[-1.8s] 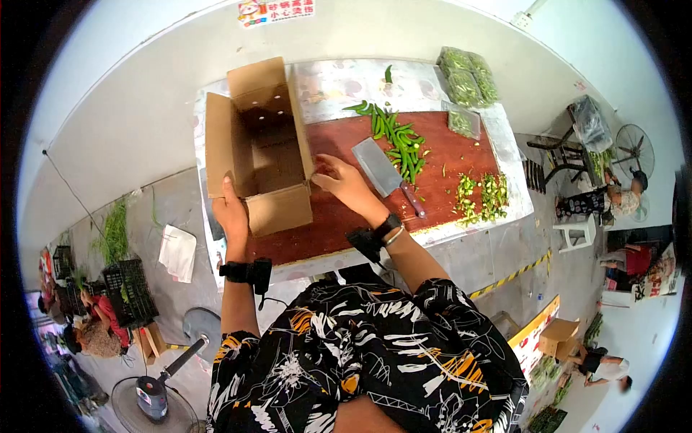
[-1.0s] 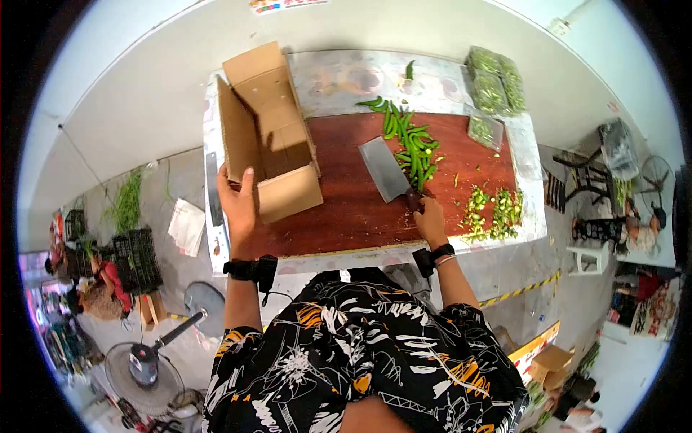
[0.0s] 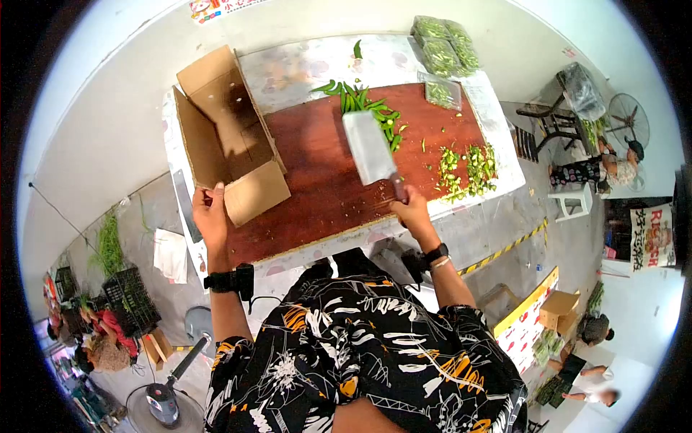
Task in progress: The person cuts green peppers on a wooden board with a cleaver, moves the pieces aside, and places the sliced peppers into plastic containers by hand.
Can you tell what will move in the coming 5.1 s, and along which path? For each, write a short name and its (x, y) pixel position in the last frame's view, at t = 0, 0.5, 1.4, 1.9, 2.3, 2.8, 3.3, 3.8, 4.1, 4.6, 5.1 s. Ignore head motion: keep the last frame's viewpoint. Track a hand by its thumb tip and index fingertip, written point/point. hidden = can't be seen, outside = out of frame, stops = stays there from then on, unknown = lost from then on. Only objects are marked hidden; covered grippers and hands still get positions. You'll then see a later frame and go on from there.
steel cleaver with dark handle: (371, 150) (444, 152) (459, 164) (438, 153) (389, 177) (378, 168) (365, 174) (370, 177) (364, 178) (360, 177) (357, 154)
green pepper: hidden hidden hidden (364, 142) (346, 168) (345, 176) (345, 180) (353, 182) stops
left hand: (218, 183)/(216, 185) (263, 229)/(258, 215) (360, 112)/(367, 104) (365, 143)/(362, 136) (343, 170)/(335, 166) (340, 181)/(336, 177) (339, 183)/(338, 179) (346, 183)/(348, 178) stops
right hand: (392, 202)/(397, 196) (441, 179)/(438, 189) (457, 194)/(459, 201) (440, 185)/(442, 190) (404, 205)/(407, 210) (394, 196)/(400, 196) (382, 196)/(389, 193) (390, 198)/(396, 197) (388, 195)/(395, 192) (387, 190)/(394, 185) (374, 176)/(381, 177)

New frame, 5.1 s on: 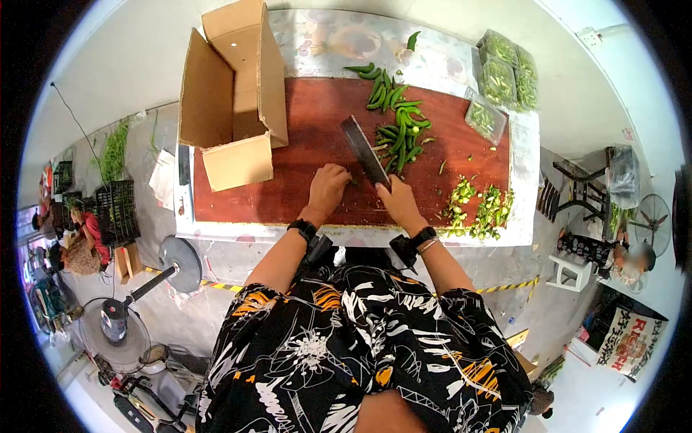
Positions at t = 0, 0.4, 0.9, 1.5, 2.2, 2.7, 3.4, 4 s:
steel cleaver with dark handle: (365, 154) (370, 171) (354, 161) (351, 163) (340, 151) (336, 151) (397, 156) (349, 174)
green pepper: (350, 179) (355, 177) (352, 175) (349, 174) (346, 173) (343, 173) (358, 171) (329, 181)
left hand: (345, 177)/(348, 175) (348, 174)/(351, 168) (345, 176)/(347, 172) (343, 177)/(346, 170) (337, 174)/(340, 169) (335, 173)/(336, 170) (349, 154)/(358, 149) (324, 184)/(329, 175)
right hand: (376, 183)/(384, 185) (383, 200)/(390, 202) (368, 192)/(378, 191) (364, 193)/(375, 193) (357, 180)/(367, 180) (350, 179)/(362, 179) (400, 188)/(404, 195) (364, 203)/(372, 204)

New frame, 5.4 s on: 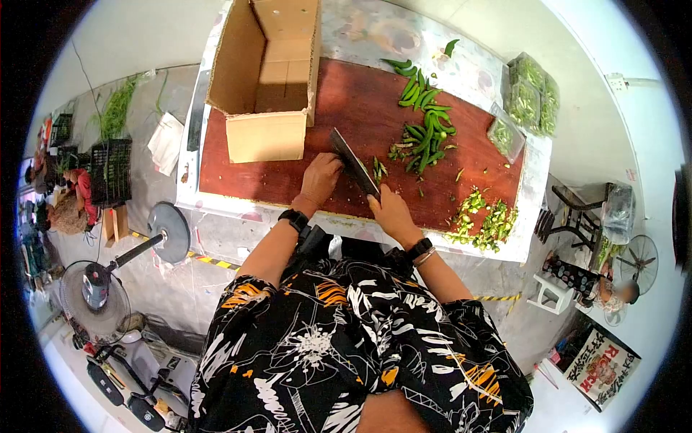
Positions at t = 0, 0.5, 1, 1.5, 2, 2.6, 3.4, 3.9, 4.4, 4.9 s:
steel cleaver with dark handle: (355, 163) (355, 158) (360, 147) (443, 184) (459, 195) (458, 198) (371, 190) (382, 185) (370, 185) (364, 185)
green pepper: (344, 168) (345, 168) (353, 169) (365, 170) (379, 171) stops
green pepper: hidden hidden hidden hidden hidden (407, 100) (330, 160) (355, 176) (351, 185) (351, 186)
left hand: (338, 169)/(340, 160) (338, 169)/(341, 162) (345, 170)/(347, 167) (391, 173)/(395, 166) (409, 132)/(412, 124) (408, 105)/(408, 98) (327, 168)/(323, 153) (356, 178)/(359, 166) (344, 183)/(349, 175) (344, 183)/(347, 176)
right hand: (369, 194)/(380, 194) (369, 190)/(379, 190) (371, 179)/(380, 178) (438, 213)/(435, 221) (451, 220)/(447, 228) (452, 224)/(448, 231) (386, 220)/(387, 217) (389, 219)/(394, 220) (380, 217)/(385, 218) (376, 217)/(380, 218)

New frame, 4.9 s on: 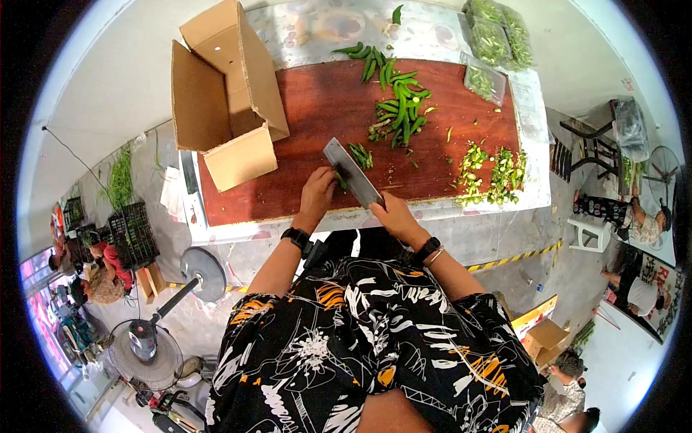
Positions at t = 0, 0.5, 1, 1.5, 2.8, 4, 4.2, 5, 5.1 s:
steel cleaver with dark handle: (353, 174) (347, 167) (362, 147) (375, 151) (348, 170) (338, 163) (337, 157) (336, 166) (331, 160)
left hand: (334, 179)/(334, 172) (335, 178)/(336, 173) (337, 178)/(340, 172) (338, 170)/(347, 156) (333, 179)/(335, 170) (329, 180)/(332, 175) (330, 179)/(331, 174) (323, 176)/(324, 170) (323, 176)/(324, 170)
right hand: (372, 202)/(379, 201) (363, 194)/(369, 194) (376, 178)/(380, 182) (387, 182)/(389, 191) (367, 199)/(377, 199) (354, 192)/(365, 191) (355, 186)/(364, 185) (353, 193)/(364, 191) (349, 188)/(359, 187)

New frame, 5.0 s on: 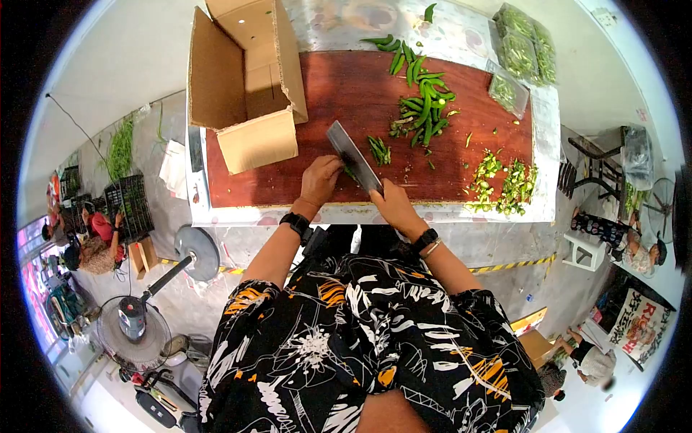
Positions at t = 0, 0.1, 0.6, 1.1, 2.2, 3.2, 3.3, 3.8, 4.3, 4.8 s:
steel cleaver with dark handle: (354, 158) (349, 151) (352, 155) (346, 144) (408, 133) (455, 150) (447, 149) (374, 175) (383, 165) (373, 169)
green pepper: (348, 171) (348, 171) (346, 171) (347, 170) (373, 170) (384, 158) stops
green pepper: hidden hidden hidden hidden hidden (409, 103) (399, 104) (339, 156) (361, 170) (359, 173)
left hand: (339, 167)/(341, 161) (339, 167)/(341, 161) (339, 168)/(341, 161) (339, 166)/(341, 162) (365, 159)/(368, 152) (403, 102)/(405, 95) (391, 103)/(395, 96) (333, 157)/(336, 149) (353, 169)/(358, 162) (352, 171)/(355, 167)
right hand: (369, 188)/(379, 187) (364, 182)/(375, 182) (369, 185)/(378, 184) (362, 174)/(371, 175) (411, 167)/(411, 173) (453, 181)/(450, 190) (447, 180)/(445, 188) (391, 206)/(397, 206) (397, 197)/(401, 200) (396, 195)/(403, 193)

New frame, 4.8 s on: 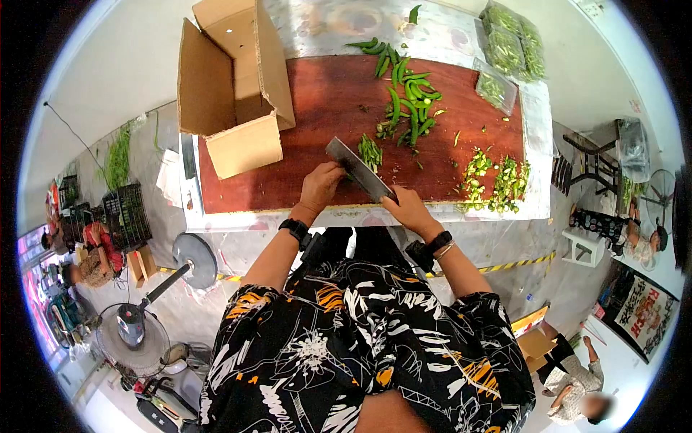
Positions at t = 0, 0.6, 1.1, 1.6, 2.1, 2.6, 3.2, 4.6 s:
steel cleaver with dark handle: (360, 171) (349, 147) (383, 148) (388, 153) (374, 152) (366, 148) (358, 141) (350, 134)
green pepper: (347, 175) (350, 173) (349, 175) (357, 149) (361, 160) (364, 162) (360, 160) (350, 154)
left hand: (340, 174)/(343, 170) (341, 171)/(344, 168) (344, 173)/(348, 167) (349, 147)/(357, 140) (348, 156)/(354, 148) (349, 155)/(351, 148) stops
right hand: (383, 196)/(391, 194) (369, 176)/(377, 176) (397, 181)/(399, 186) (399, 185)/(402, 191) (388, 186)/(395, 186) (386, 178)/(396, 177) (377, 169)/(386, 171) (367, 161)/(378, 161)

